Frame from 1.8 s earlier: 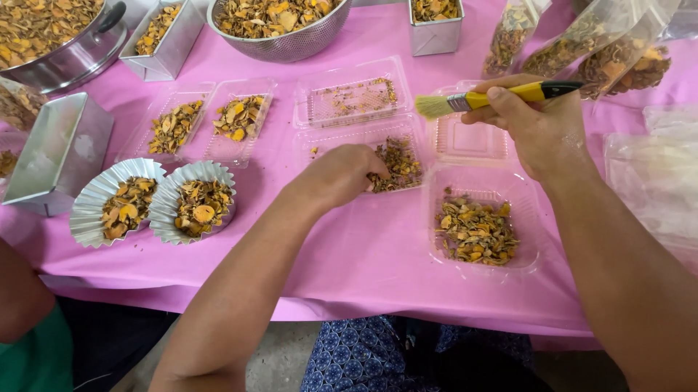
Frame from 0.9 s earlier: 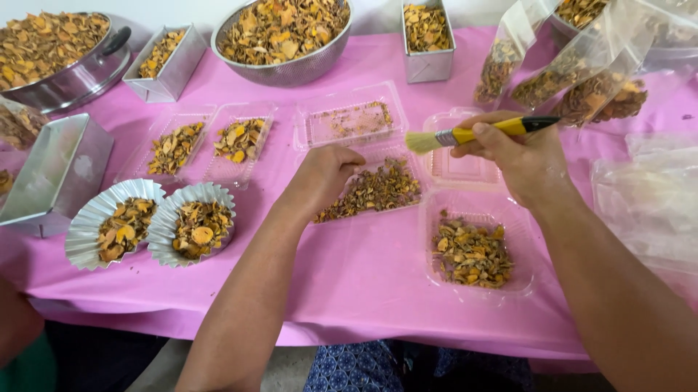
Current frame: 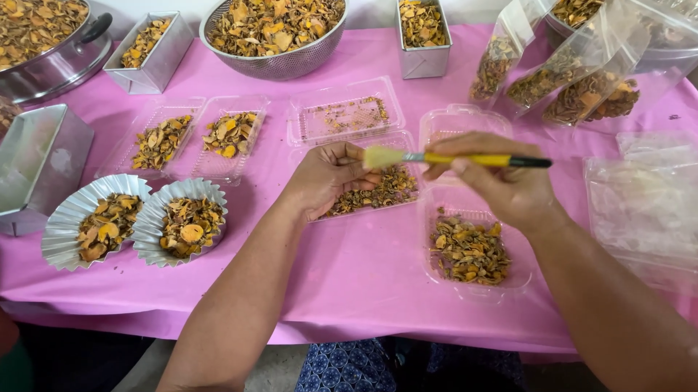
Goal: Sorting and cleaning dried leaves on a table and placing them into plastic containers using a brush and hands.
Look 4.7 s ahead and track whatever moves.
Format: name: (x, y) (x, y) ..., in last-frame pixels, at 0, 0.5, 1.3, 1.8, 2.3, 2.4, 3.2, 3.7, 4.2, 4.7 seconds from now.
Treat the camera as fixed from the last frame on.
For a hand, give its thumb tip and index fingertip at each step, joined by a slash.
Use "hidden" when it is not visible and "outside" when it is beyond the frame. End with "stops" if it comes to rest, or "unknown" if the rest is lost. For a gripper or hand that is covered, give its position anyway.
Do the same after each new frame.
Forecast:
yellow-handled paintbrush: (456, 159) (458, 147) (485, 127) (480, 130) (477, 130) (478, 131) (450, 152) (444, 159) (486, 124) (493, 120)
dried yellow-brown slice: hidden hidden hidden hidden hidden hidden (365, 164) (371, 164) (383, 159) hidden
left hand: (368, 167)/(371, 159) (367, 167)/(369, 160) (488, 248)/(503, 247) (304, 179)/(333, 182) (299, 205)/(321, 199) (300, 203)/(325, 200) (369, 174)/(361, 153) (369, 169)/(364, 143) (385, 168)/(384, 142) (469, 236)/(476, 241)
right hand: (445, 163)/(429, 152) (449, 155)/(440, 143) (470, 125)/(462, 117) (471, 123)/(466, 119) (469, 125)/(464, 122) (469, 125)/(465, 120) (439, 151)/(425, 143) (439, 157)/(426, 149) (480, 117)/(473, 117) (488, 112)/(481, 111)

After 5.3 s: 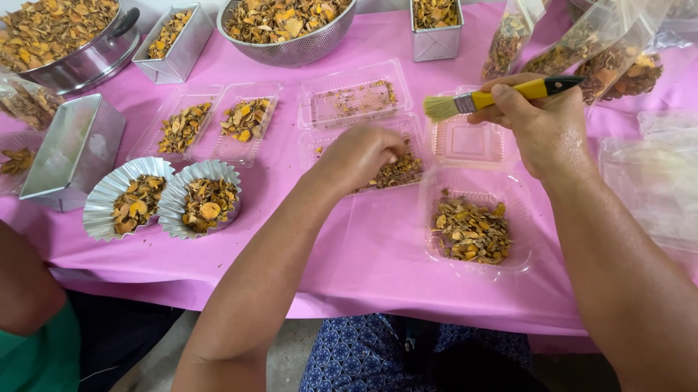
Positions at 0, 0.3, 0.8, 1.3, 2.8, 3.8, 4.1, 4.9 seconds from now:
yellow-handled paintbrush: (499, 97) (499, 100) (497, 102) (491, 105) (461, 136) (465, 123) (459, 135) (518, 92)
left hand: (396, 160)/(405, 160) (396, 183)/(413, 165) (383, 183)/(404, 179) (382, 173)/(385, 179) (384, 130)/(384, 129) (376, 119)/(378, 113) (381, 120)/(380, 115) (465, 205)/(490, 200)
right hand: (494, 88)/(487, 89) (493, 91)/(488, 92) (490, 93)/(483, 95) (483, 96)/(478, 99) (449, 131)/(440, 124) (466, 113)/(452, 110) (461, 122)/(450, 119) (517, 76)/(510, 84)

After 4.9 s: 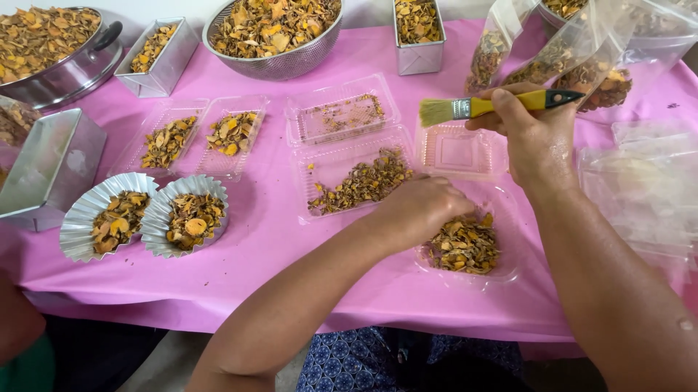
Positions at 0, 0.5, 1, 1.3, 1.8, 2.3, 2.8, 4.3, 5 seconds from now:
yellow-handled paintbrush: (498, 106) (494, 109) (490, 111) (467, 127) (466, 120) (454, 141) (492, 109) (483, 116) (443, 149)
dried yellow-brown slice: hidden hidden hidden hidden (380, 134) (377, 130) (396, 144) hidden hidden
left hand: (451, 215)/(476, 210) (392, 194)/(401, 177) (374, 170)/(383, 182) (375, 157)/(382, 154) (380, 140)/(380, 131) (379, 135)/(378, 127) (401, 152)/(401, 145) (335, 172)/(363, 166) (364, 157)/(376, 147)
right hand: (496, 91)/(490, 98) (490, 93)/(485, 99) (487, 99)/(479, 104) (464, 115)/(460, 118) (462, 112)/(447, 107) (457, 125)/(446, 125) (489, 100)/(484, 107) (481, 103)/(474, 110) (440, 141)/(432, 138)

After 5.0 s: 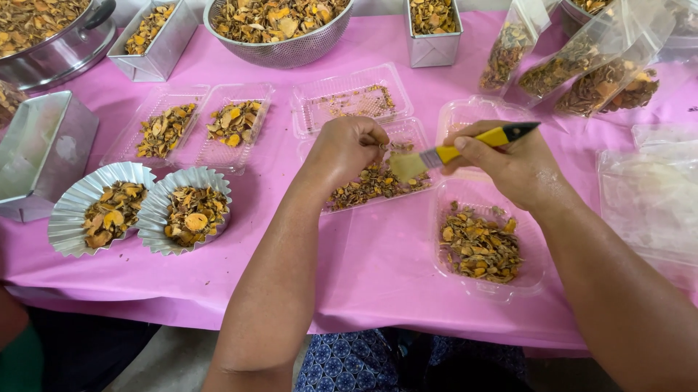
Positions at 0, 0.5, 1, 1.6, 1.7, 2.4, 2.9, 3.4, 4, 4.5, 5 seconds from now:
yellow-handled paintbrush: (464, 148) (477, 132) (469, 148) (526, 106) (525, 106) (510, 113) (483, 128) (483, 124) (478, 139) (479, 128) (538, 94)
dried yellow-brown slice: hidden hidden hidden hidden hidden hidden hidden (390, 137) (393, 136) (393, 134) (475, 211)
left hand: (376, 154)/(389, 143) (380, 156)/(390, 119) (382, 153)/(389, 113) (475, 240)/(491, 241) (446, 213)/(486, 214) (355, 189)/(378, 184) (368, 155)/(387, 154) (385, 139)/(387, 131) (388, 137)/(389, 128) (394, 137)/(394, 131) (466, 208)/(476, 210)
right hand: (461, 139)/(451, 136) (474, 124)/(459, 118) (465, 137)/(455, 136) (525, 92)/(517, 100) (525, 91)/(518, 99) (508, 100)/(505, 104) (479, 119)/(474, 119) (484, 115)/(470, 111) (473, 126)/(463, 125) (479, 121)/(467, 120) (537, 82)/(526, 87)

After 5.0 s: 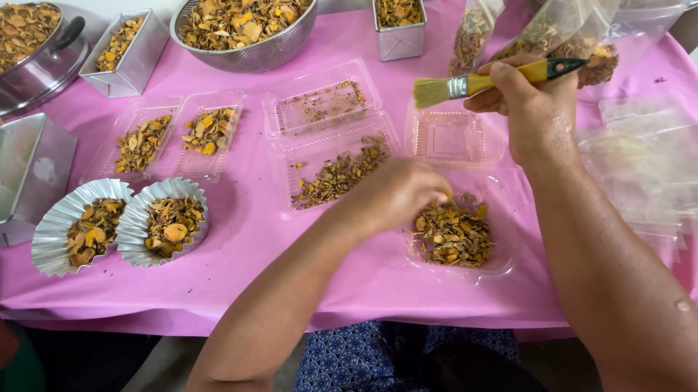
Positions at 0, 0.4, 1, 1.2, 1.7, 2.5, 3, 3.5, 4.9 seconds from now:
yellow-handled paintbrush: (496, 79) (491, 84) (482, 93) (480, 93) (448, 104) (431, 134) (452, 112) (446, 115) (493, 83)
dried yellow-brown slice: hidden hidden hidden hidden (370, 130) (366, 112) (369, 114) (368, 125) hidden
left hand: (438, 196)/(449, 198) (401, 145)/(397, 152) (354, 167)/(361, 168) (348, 166)/(368, 168) (366, 133)/(369, 120) (363, 114)/(359, 106) (367, 116)/(363, 107) (367, 127)/(369, 112) (399, 165)/(416, 165)
right hand: (493, 68)/(485, 73) (486, 71)/(477, 77) (478, 81)/(474, 87) (476, 81)/(471, 88) (451, 97)/(440, 96) (429, 119)/(417, 119) (451, 102)/(443, 105) (444, 108)/(439, 112) (492, 71)/(487, 79)

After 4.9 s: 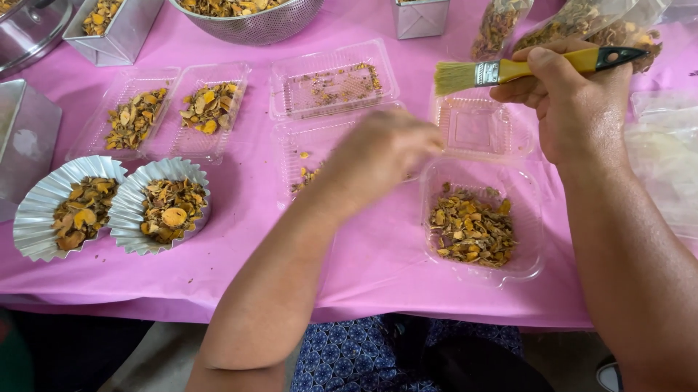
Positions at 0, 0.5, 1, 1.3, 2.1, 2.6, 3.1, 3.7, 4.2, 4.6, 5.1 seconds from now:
yellow-handled paintbrush: (532, 68) (521, 74) (494, 86) (467, 117) (532, 68) (519, 72) (513, 78) (512, 76) (459, 105) (456, 119) (464, 99)
dried yellow-brown slice: hidden hidden (389, 127) (378, 112) (415, 125) hidden hidden hidden hidden hidden hidden
left hand: (422, 154)/(441, 154) (385, 178)/(390, 178) (385, 126)/(393, 126) (377, 113)/(381, 106) (417, 132)/(416, 129) (406, 146)/(436, 155) (320, 171)/(355, 171) (331, 169)/(359, 169) (369, 128)/(371, 119) (370, 126)/(372, 118) (367, 124)/(366, 113)
right hand: (533, 53)/(525, 62) (520, 61)/(512, 65) (497, 72)/(488, 79) (465, 98)/(453, 98) (527, 57)/(523, 68) (519, 57)/(513, 64) (510, 60)/(509, 67) (509, 61)/(506, 68) (458, 101)/(447, 103) (460, 106)/(446, 105) (463, 100)/(451, 106)

